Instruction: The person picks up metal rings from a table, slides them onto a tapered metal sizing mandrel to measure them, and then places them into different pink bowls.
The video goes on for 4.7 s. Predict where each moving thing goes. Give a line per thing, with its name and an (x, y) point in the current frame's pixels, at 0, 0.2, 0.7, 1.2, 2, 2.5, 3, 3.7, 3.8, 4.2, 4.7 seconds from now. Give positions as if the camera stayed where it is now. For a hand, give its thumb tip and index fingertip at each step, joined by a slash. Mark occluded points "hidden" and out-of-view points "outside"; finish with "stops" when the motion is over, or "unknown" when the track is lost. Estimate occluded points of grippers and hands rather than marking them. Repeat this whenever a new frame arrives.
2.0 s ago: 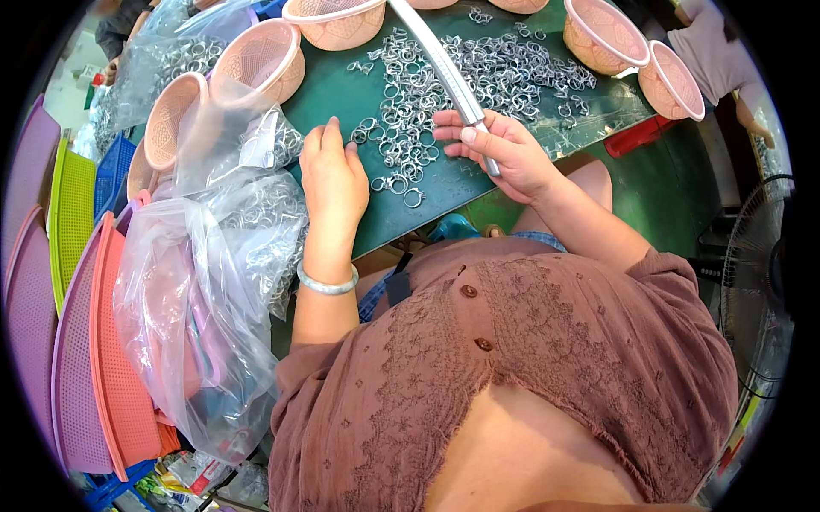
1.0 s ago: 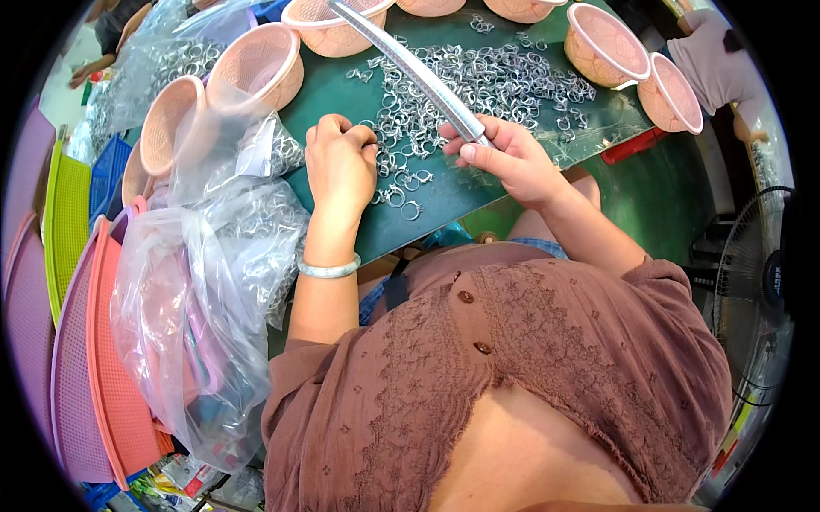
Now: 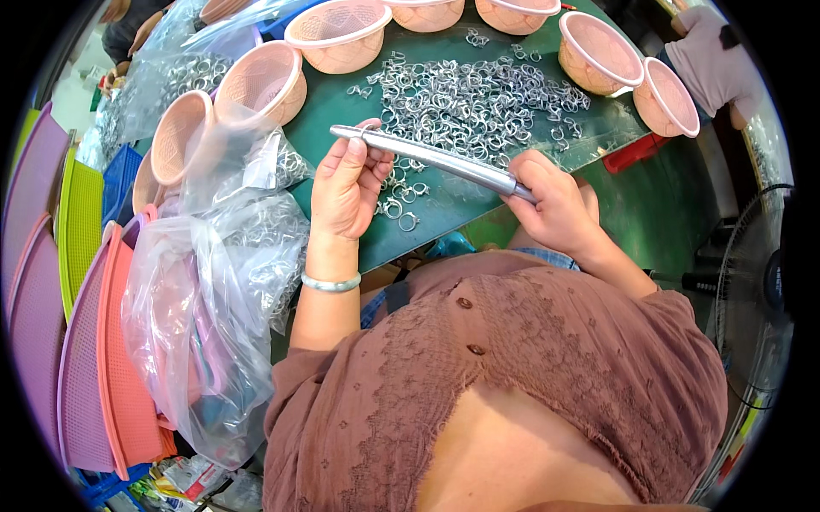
tapered metal sizing mandrel: (436, 156) (422, 163) (399, 178) (394, 174) (464, 138) (460, 141) (458, 141) (458, 156) (456, 157) (470, 144) (462, 162)
silver metal ring: (364, 133) (391, 154) (412, 181) (402, 174) (392, 178) hidden hidden hidden hidden hidden hidden
silver metal ring: hidden hidden hidden hidden hidden hidden (364, 140) (364, 140) (364, 140) (351, 119) (376, 129)
left hand: (351, 137)/(371, 123) (385, 162)/(390, 143) (414, 200)/(408, 163) (396, 181)/(396, 162) (387, 181)/(389, 171) (369, 171)/(356, 160) (360, 157)/(350, 136) (361, 147)/(346, 129) (365, 143)/(350, 127) (353, 120)/(354, 117) (360, 112)/(388, 130)
right hand: (510, 197)/(518, 184) (504, 199)/(511, 189) (496, 195)/(497, 189) (486, 204)/(493, 192) (521, 203)/(527, 194) (518, 201)/(526, 193) (514, 202)/(523, 194) (518, 206)/(530, 198) (516, 206)/(529, 198) (523, 200)/(537, 193) (527, 205)/(538, 194)

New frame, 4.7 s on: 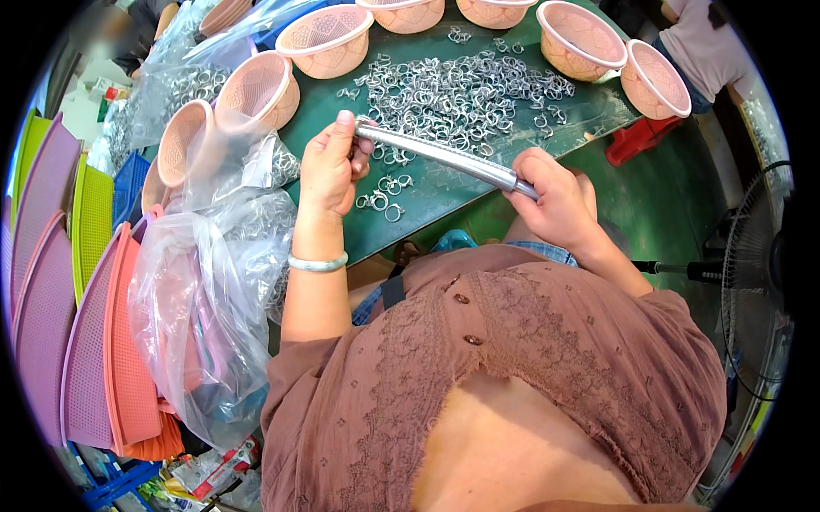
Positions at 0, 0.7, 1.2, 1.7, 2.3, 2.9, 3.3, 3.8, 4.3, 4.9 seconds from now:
tapered metal sizing mandrel: (443, 154) (418, 152) (392, 158) (395, 161) (388, 158) (465, 133) (458, 140) (449, 171) (435, 177) (402, 179)
silver metal ring: (357, 127) (410, 149) (401, 158) (405, 162) (393, 156) (324, 188) hidden hidden hidden hidden
silver metal ring: (393, 212) (393, 212) (393, 212) (393, 212) (393, 212) (393, 212) (395, 212) (343, 161) (362, 163) (410, 179)
left hand: (343, 112)/(371, 127) (401, 157)/(406, 134) (403, 178)/(397, 140) (405, 181)/(402, 143) (389, 159)/(387, 140) (323, 161)/(330, 153) (394, 226)/(392, 216) (328, 167)/(341, 162) (360, 162)/(372, 147) (413, 193)/(412, 160)
right hand: (511, 193)/(521, 181) (491, 195)/(500, 185) (494, 179)/(495, 174) (495, 181)/(495, 176) (486, 182)/(493, 177) (524, 188)/(530, 180) (518, 192)/(527, 182) (523, 205)/(529, 194) (519, 205)/(522, 191) (501, 196)/(501, 188)

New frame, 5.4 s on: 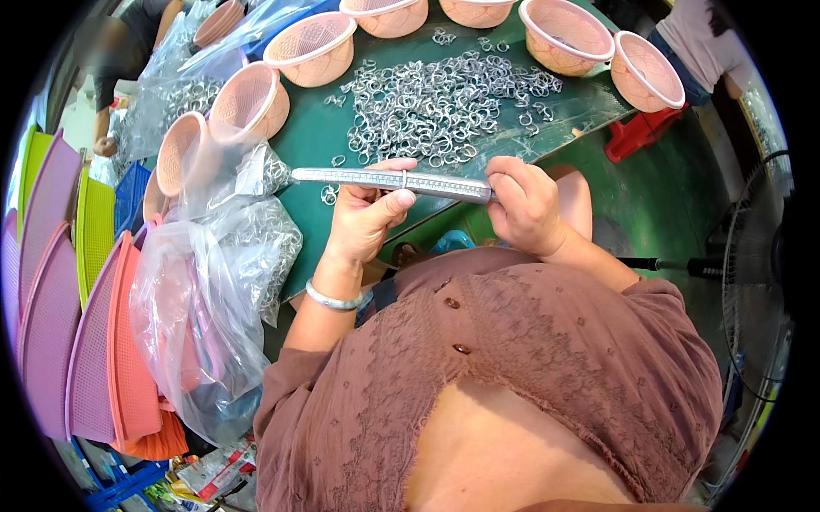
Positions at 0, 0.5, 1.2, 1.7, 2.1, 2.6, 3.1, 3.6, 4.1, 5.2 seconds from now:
tapered metal sizing mandrel: (395, 180) (492, 121) (594, 106) (587, 102) (579, 102) (576, 99) (521, 113) (468, 101) (446, 115) (536, 96)
silver metal ring: (404, 179) (431, 42) hidden hidden hidden hidden hidden hidden hidden hidden
silver metal ring: hidden hidden hidden hidden hidden hidden (441, 48) (467, 99) (454, 115) hidden
left hand: (408, 195)/(408, 160) (411, 48)/(422, 51) outside (515, 85)/(523, 69) (468, 115)/(476, 97) (516, 80)/(519, 73) (423, 32)/(449, 37) (460, 102)/(472, 86) (449, 123)/(457, 98) (468, 89)/(470, 80)
right hand: (496, 193)/(495, 186) (545, 182)/(558, 174) (599, 184)/(603, 180) (594, 178)/(596, 174) (589, 177)/(591, 172) (585, 172)/(590, 167) (560, 180)/(569, 174) (536, 162)/(547, 153) (530, 168)/(538, 158) (560, 169)/(563, 162)

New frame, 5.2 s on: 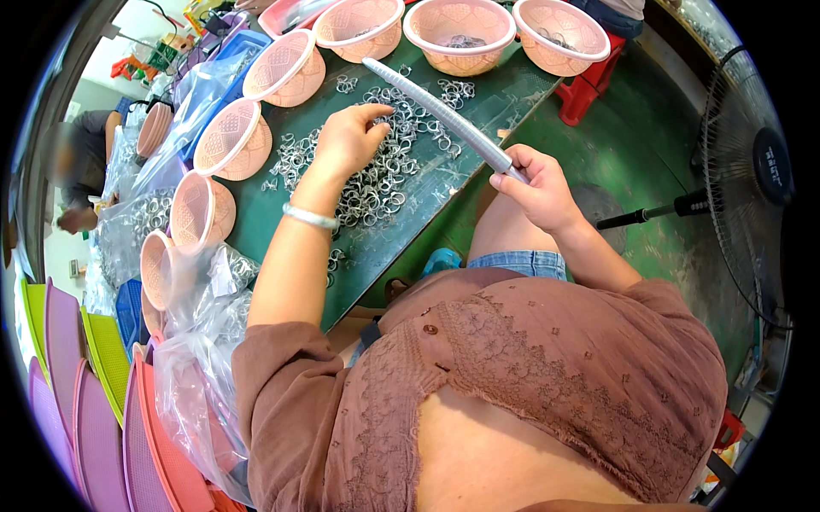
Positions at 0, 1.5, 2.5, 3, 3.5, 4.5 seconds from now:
tapered metal sizing mandrel: (446, 115) (438, 136) (399, 163) (370, 162) (395, 184) (393, 171)
left hand: (384, 130)/(383, 119) (346, 159)/(332, 155) (308, 220)/(305, 219) (297, 212)/(296, 197) (307, 229)/(301, 219) (284, 179)/(287, 178)
right hand: (494, 180)/(496, 171) (489, 188)/(501, 181) (467, 176)/(471, 163) (437, 169)/(439, 159) (472, 182)/(473, 172) (465, 187)/(471, 175)

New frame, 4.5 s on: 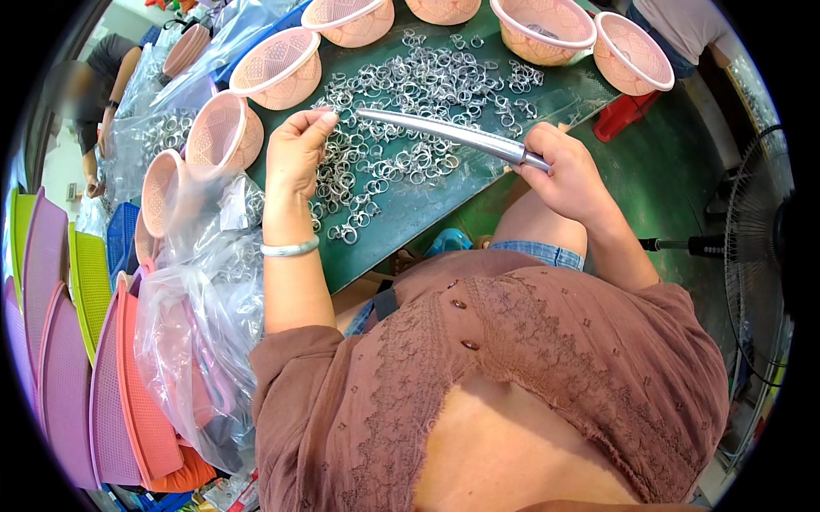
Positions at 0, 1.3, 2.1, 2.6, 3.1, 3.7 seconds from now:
tapered metal sizing mandrel: (454, 133) (391, 154) (639, 105) (630, 105) (559, 91) (533, 91)
silver metal ring: (332, 115) (424, 160) hidden hidden hidden hidden
left hand: (331, 115)/(333, 115) (430, 174)/(425, 140) outside/(593, 5) outside (446, 65)/(445, 50) (400, 129)/(401, 105)
right hand: (522, 167)/(531, 158) (490, 182)/(494, 178) (627, 183)/(633, 183) (623, 179)/(627, 176) (578, 172)/(583, 169) (561, 171)/(567, 169)

